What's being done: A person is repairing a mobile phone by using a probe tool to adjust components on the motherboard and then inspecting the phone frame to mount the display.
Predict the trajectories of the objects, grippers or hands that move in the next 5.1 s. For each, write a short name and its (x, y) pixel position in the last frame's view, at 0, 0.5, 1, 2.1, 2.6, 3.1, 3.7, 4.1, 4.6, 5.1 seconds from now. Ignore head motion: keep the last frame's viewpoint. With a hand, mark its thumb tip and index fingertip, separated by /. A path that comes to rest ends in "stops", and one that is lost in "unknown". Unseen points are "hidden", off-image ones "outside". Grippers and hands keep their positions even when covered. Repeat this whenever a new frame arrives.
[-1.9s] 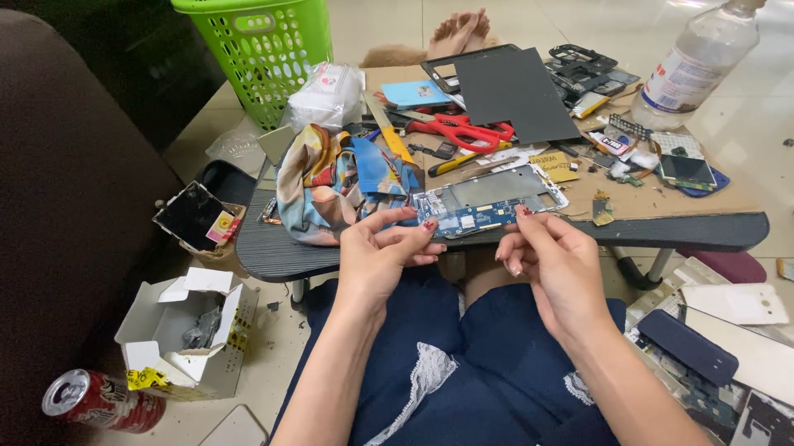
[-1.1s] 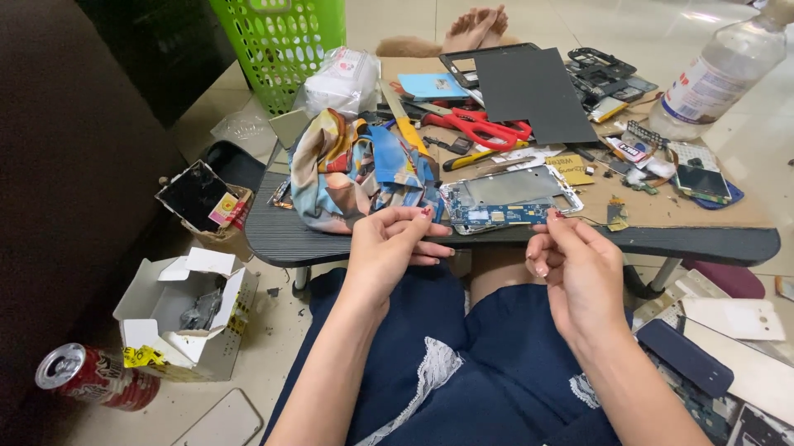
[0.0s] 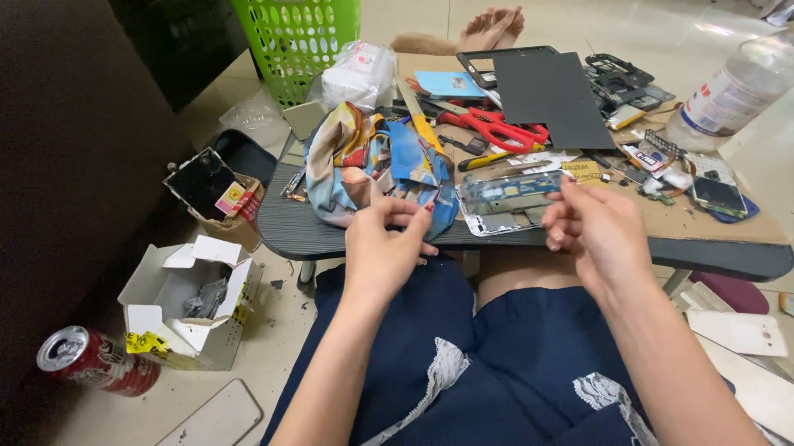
blue phone motherboard: (511, 190) (501, 202) (492, 227) (506, 229) (503, 228) (500, 224) (491, 233) (487, 225) (499, 227) (503, 216)
left hand: (426, 217)/(423, 218) (419, 198)/(425, 207) (436, 217)/(440, 217) (456, 214)/(452, 220) (451, 210)/(451, 219) (451, 210)/(451, 235) (451, 211)/(449, 236) (443, 208)/(443, 231) (444, 195)/(456, 227) (500, 245)/(488, 234)
right hand: (570, 179)/(555, 194) (560, 191)/(545, 207) (548, 208)/(537, 221) (564, 200)/(533, 229) (564, 200)/(534, 244) (559, 197)/(528, 244) (548, 196)/(526, 256) (535, 202)/(511, 251) (551, 201)/(531, 205) (571, 197)/(554, 196)

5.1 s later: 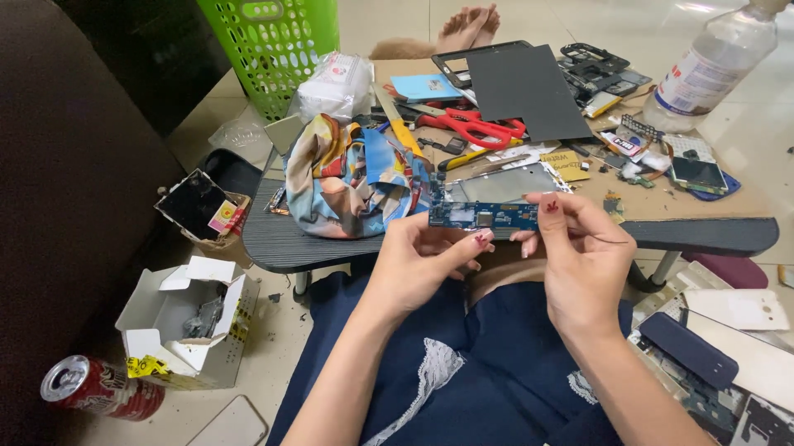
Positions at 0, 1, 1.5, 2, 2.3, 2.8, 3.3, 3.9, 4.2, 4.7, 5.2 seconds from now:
blue phone motherboard: (485, 216) (476, 216) (461, 219) (461, 219) (462, 216) stops
left hand: (484, 245)/(473, 234) (491, 249)/(482, 218) (484, 230)/(477, 197) (478, 234)/(475, 197) (482, 226)/(478, 200) (468, 224)/(455, 204) stops
right hand: (548, 193)/(533, 193) (536, 198)/(511, 206) (507, 220)/(501, 202) (505, 223)/(503, 199) (504, 221)/(504, 197) stops

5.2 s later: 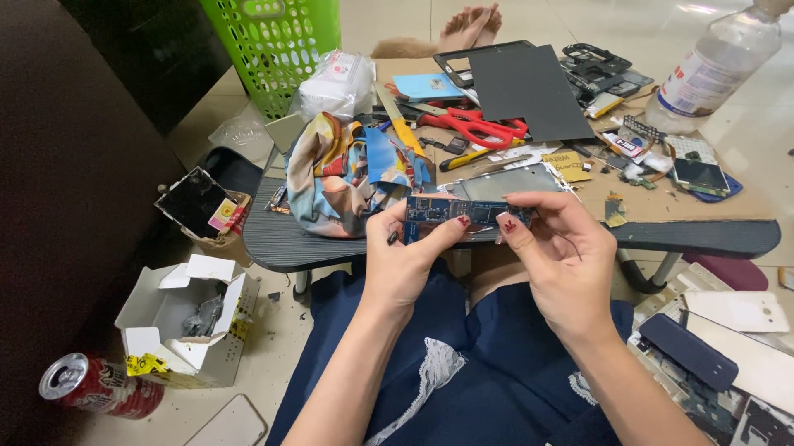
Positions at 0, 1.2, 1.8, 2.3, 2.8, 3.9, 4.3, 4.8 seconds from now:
blue phone motherboard: (465, 212) (466, 212) (466, 213) (465, 212) (474, 207) (477, 191) (450, 207) (430, 200)
left hand: (466, 223)/(457, 205) (463, 220)/(458, 202) (466, 225)/(459, 207) (463, 224)/(457, 205) (479, 227)/(454, 177) (463, 230)/(444, 188) (464, 210)/(464, 183) (419, 189)/(439, 176)
right hand: (502, 218)/(508, 199) (502, 217)/(508, 201) (500, 218)/(506, 202) (501, 215)/(508, 200) (511, 213)/(514, 192) (521, 204)/(525, 182) (495, 214)/(496, 190) (495, 212)/(481, 230)

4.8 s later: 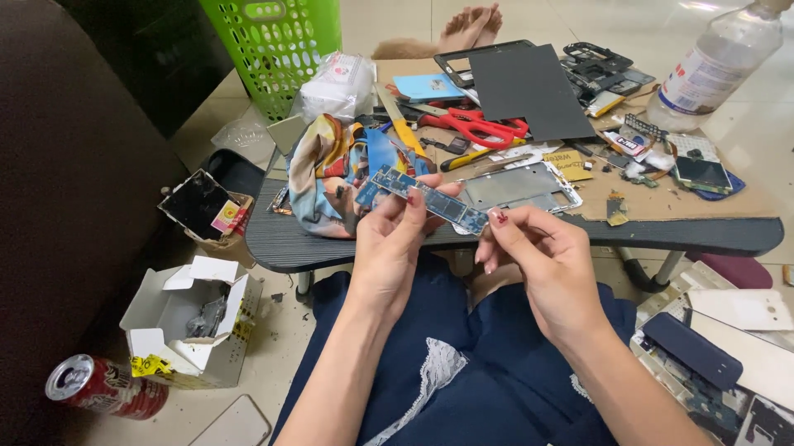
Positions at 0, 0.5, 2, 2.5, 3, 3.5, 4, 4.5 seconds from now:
blue phone motherboard: (429, 199) (426, 201) (488, 196) (494, 190) (531, 164) (510, 176) (491, 187) (489, 191)
left hand: (418, 189)/(438, 176) (397, 184)/(437, 175) (441, 178)/(451, 184) (440, 183)/(449, 184) (442, 182)/(441, 175) (462, 175)/(441, 159) (437, 191)/(439, 178) (438, 186)/(443, 185)
right hand: (494, 211)/(480, 230) (487, 216)/(473, 232) (536, 193)/(530, 189) (546, 182)/(543, 179) (591, 159)/(585, 154) (565, 165)/(561, 161) (540, 173)/(534, 172) (535, 175)/(529, 173)

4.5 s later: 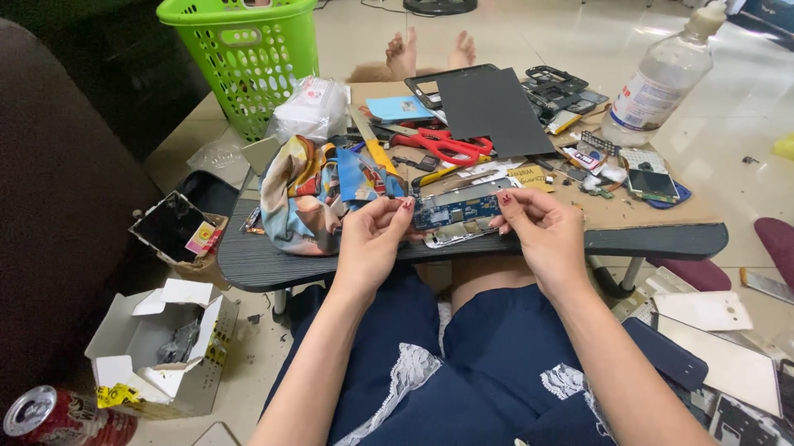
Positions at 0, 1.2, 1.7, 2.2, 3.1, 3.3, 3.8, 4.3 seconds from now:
left hand: (410, 205)/(415, 203) (403, 207)/(410, 204) (434, 224)/(409, 207) stops

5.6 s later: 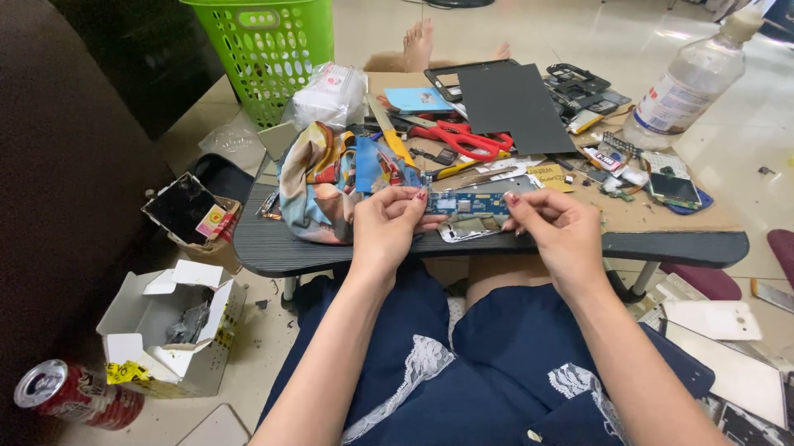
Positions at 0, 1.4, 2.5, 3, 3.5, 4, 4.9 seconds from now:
blue phone motherboard: (470, 203) (492, 211) (482, 219) (481, 221) (486, 224) stops
left hand: (423, 192)/(423, 193) (469, 239)/(428, 178) (464, 241)/(433, 185) (462, 234)/(433, 186) (476, 243)/(468, 212) (467, 245)/(462, 216) (470, 247)/(461, 216)
right hand: (507, 197)/(507, 200) (490, 222)/(484, 207) (486, 225)/(479, 216) (480, 229)/(469, 219) (499, 227)/(483, 205) (550, 223)/(539, 203) (528, 233)/(523, 216)

